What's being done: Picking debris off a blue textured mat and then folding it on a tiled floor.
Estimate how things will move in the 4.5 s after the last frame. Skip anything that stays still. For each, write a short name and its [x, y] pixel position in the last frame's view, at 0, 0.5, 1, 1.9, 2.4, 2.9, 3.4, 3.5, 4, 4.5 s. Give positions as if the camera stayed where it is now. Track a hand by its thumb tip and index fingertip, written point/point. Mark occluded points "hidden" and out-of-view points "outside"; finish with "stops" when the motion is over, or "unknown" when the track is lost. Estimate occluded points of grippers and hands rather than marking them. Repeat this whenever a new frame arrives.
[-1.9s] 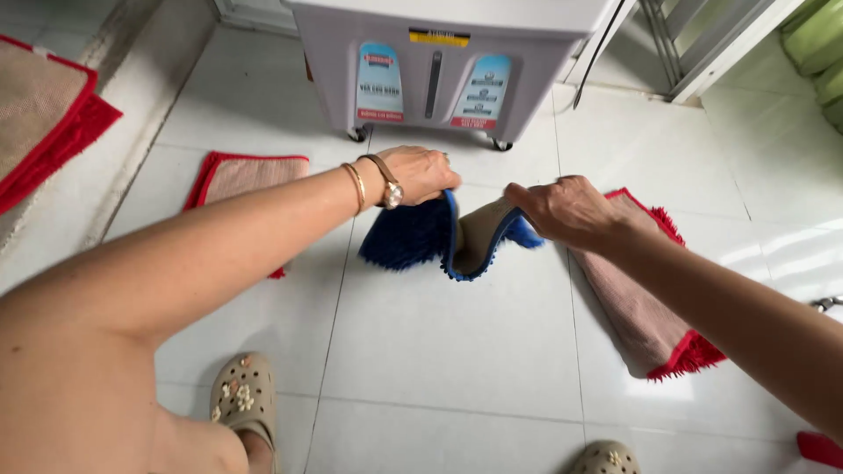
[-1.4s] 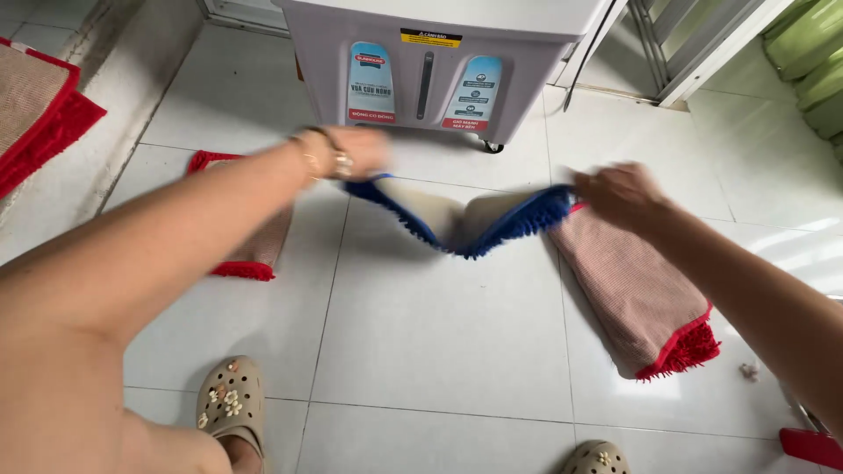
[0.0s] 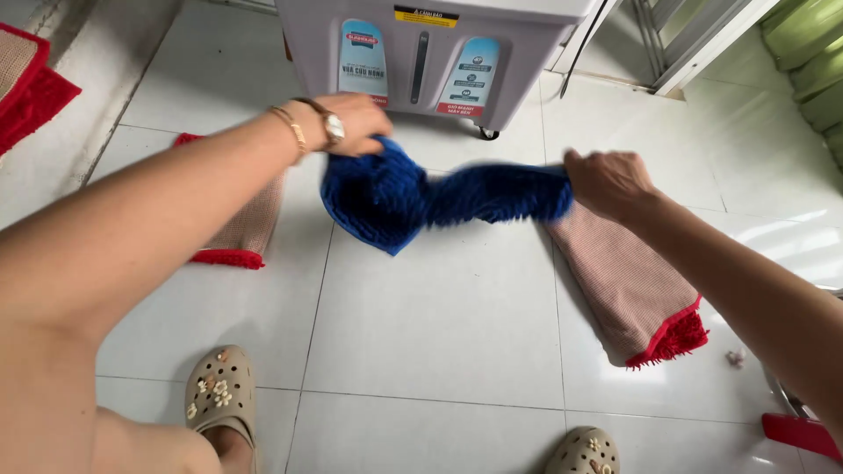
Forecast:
blue shaggy mat: [435, 198] [479, 210] [506, 175] [485, 258] [522, 192] [450, 264] [475, 311] [476, 299] [454, 235] [436, 224]
left hand: [380, 152]/[376, 144] [412, 131]/[396, 125] [459, 139]/[464, 117] [332, 54]/[424, 161] [429, 266]/[414, 245] [416, 228]/[430, 222] [410, 267]/[433, 265] [408, 256]/[442, 258] [410, 172]/[392, 179] [369, 83]/[377, 115]
right hand: [573, 189]/[580, 184] [606, 216]/[618, 210] [550, 79]/[536, 92] [587, 125]/[560, 131] [546, 109]/[550, 101] [536, 217]/[518, 228] [550, 256]/[538, 250] [553, 274]/[541, 243] [572, 238]/[568, 240] [511, 232]/[510, 204]

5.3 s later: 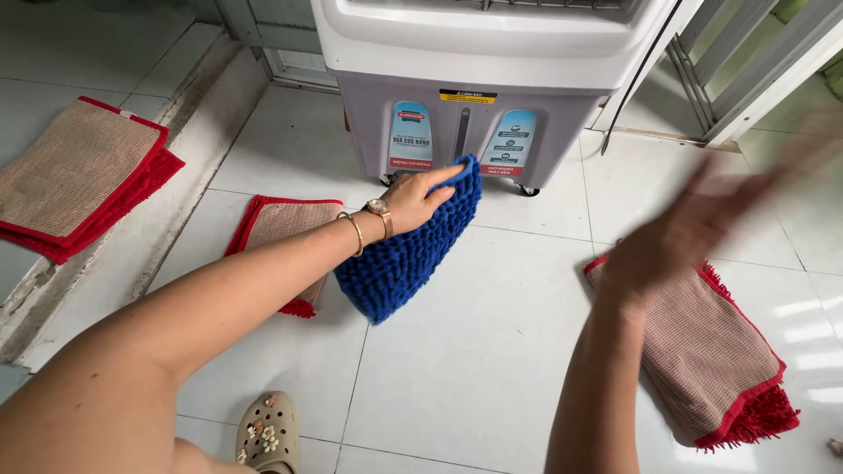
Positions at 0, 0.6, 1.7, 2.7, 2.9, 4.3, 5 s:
blue shaggy mat: [408, 250] [407, 244] [410, 251] [470, 292] [471, 246] [471, 235] [436, 240]
left hand: [452, 194]/[464, 168] [446, 182]/[454, 160] [443, 196]/[448, 178] [442, 235]/[448, 206] [461, 187]/[445, 229] [510, 184]/[493, 204] [471, 179]/[462, 194]
right hand: [522, 217]/[555, 191] [500, 234]/[525, 209] [520, 211]/[552, 185] [488, 246]/[496, 234] [456, 258]/[462, 241] [455, 317]/[473, 295] [452, 325]/[466, 300]

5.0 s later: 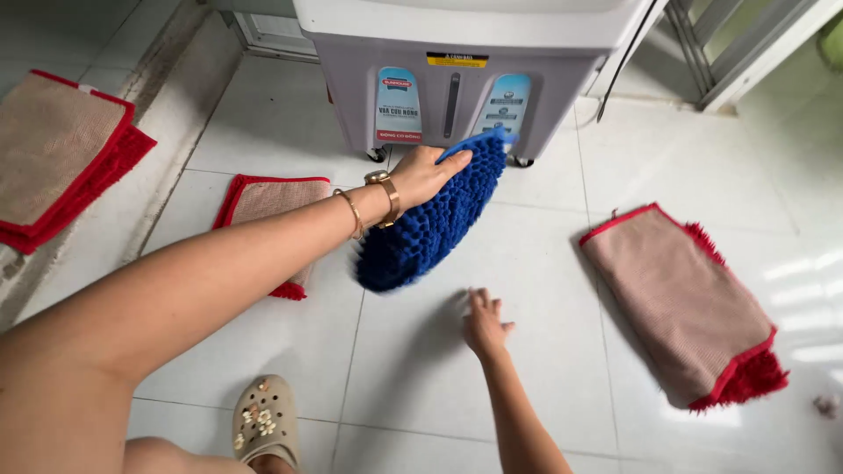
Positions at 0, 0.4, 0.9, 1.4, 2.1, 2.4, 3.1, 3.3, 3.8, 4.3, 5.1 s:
blue shaggy mat: [435, 217] [417, 222] [425, 210] [452, 212] [463, 224] [457, 257] [445, 261] [443, 249] [443, 266] [443, 263] [418, 236]
left hand: [472, 151]/[462, 167] [453, 148]/[431, 173] [465, 159]/[462, 163] [431, 120]/[442, 142] [400, 163]/[410, 165] [438, 213]/[439, 172] [468, 253]/[460, 232] [469, 241]/[460, 222] [472, 220]/[464, 224] [471, 223]/[467, 226] [429, 204]/[429, 209]
right hand: [453, 302]/[468, 277] [497, 185]/[540, 144] [471, 276]/[482, 269] [522, 254]/[500, 241] [509, 267]/[507, 247] [517, 252]/[500, 236] [518, 236]/[536, 221] [495, 223]/[502, 220] [483, 219]/[483, 210] [494, 217]/[489, 215] [565, 289]/[560, 293]

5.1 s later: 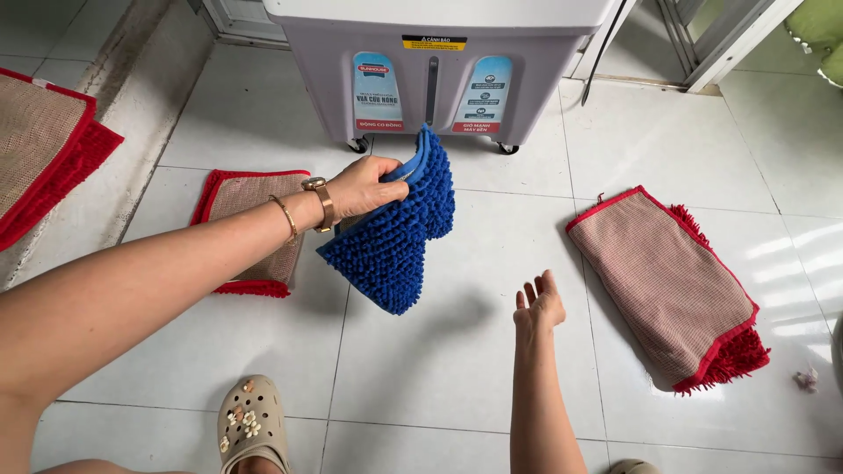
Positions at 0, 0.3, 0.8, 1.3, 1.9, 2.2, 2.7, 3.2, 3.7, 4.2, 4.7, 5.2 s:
blue shaggy mat: [395, 226] [414, 233] [430, 246] [413, 248] [427, 240] [417, 239] [424, 246] [422, 244] [419, 239] [400, 234] [407, 255] [443, 241]
left hand: [405, 193]/[406, 197] [415, 205]/[424, 211] [426, 208]/[438, 215] [450, 219]/[447, 210] [439, 214]/[444, 202] [442, 216]/[446, 203] [445, 216]/[454, 201] [448, 215]/[453, 199] [439, 211]/[448, 199] [421, 194]/[423, 185] [421, 192]/[431, 189] [421, 199]/[412, 179]
right hand: [550, 272]/[545, 276] [494, 229]/[506, 213] [466, 218]/[465, 219] [471, 204]/[480, 194] [565, 221]/[558, 217] [487, 203]/[491, 194] [559, 218]/[550, 229] [466, 202]/[466, 200] [527, 205]/[515, 212] [519, 204]/[512, 204] [452, 247]/[446, 235] [486, 244]/[480, 223]

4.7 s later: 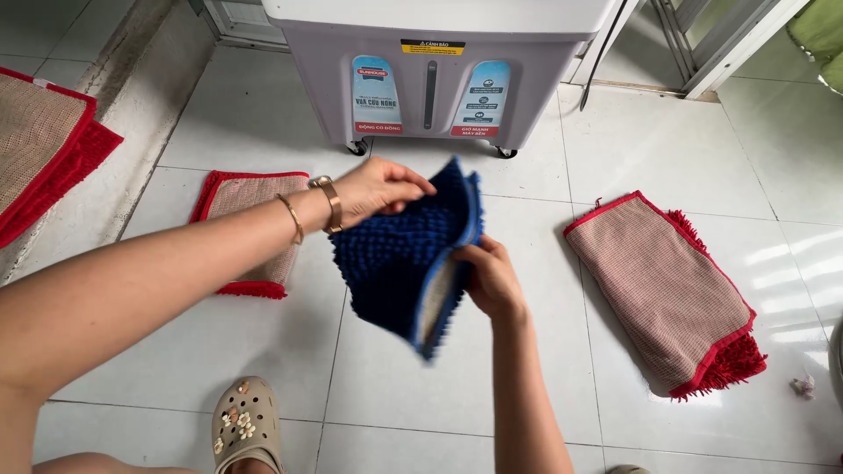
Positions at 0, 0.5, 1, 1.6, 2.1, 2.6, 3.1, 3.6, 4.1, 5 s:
blue shaggy mat: [408, 257] [444, 243] [421, 221] [410, 217] [407, 278] [458, 290] [472, 320] [502, 263] [528, 210] [572, 316]
left hand: [424, 194]/[433, 191] [422, 201]/[414, 181] [323, 116]/[311, 125] [479, 149]/[482, 149] [356, 146]/[355, 132] [394, 250]/[372, 252] [429, 284]/[454, 295] [410, 189]/[440, 205] [466, 151]/[473, 158] [505, 182]/[501, 177]
right hand: [453, 249]/[448, 237] [487, 247]/[481, 226] [564, 245]/[557, 232] [443, 239]/[463, 190] [477, 279]/[475, 244] [455, 289]/[462, 265] [579, 309]/[555, 292] [627, 182]/[612, 194] [636, 230]/[632, 220] [764, 388]/[766, 395]

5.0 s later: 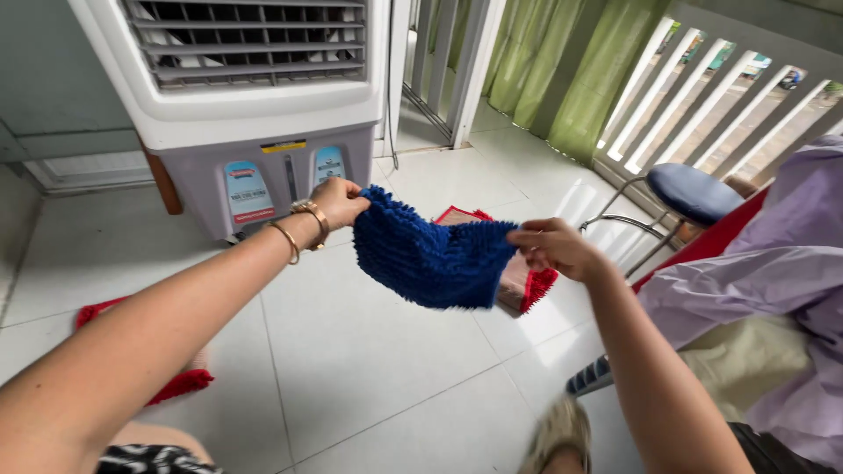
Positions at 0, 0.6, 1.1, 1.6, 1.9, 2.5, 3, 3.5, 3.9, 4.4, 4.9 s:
blue shaggy mat: [432, 257] [414, 258] [370, 254] [376, 237] [376, 253] [345, 252] [404, 251] [405, 249] [383, 241] [362, 251] [362, 257]
left hand: [368, 203]/[365, 204] [348, 224]/[338, 224] [312, 203]/[303, 201] [313, 212]/[306, 214] [306, 219]/[298, 220] [375, 178]/[359, 180] [385, 222]/[375, 188] [363, 209]/[374, 189] [344, 208]/[364, 185] [347, 245]/[341, 233] [361, 246]/[337, 248]
right hand: [513, 241]/[519, 246] [492, 244]/[497, 251] [435, 220]/[445, 230] [434, 221]/[441, 229] [431, 231]/[445, 234] [357, 193]/[354, 197] [405, 162]/[403, 181] [405, 170]/[400, 183] [392, 166]/[387, 182] [374, 177]/[372, 195] [383, 198]/[380, 211]

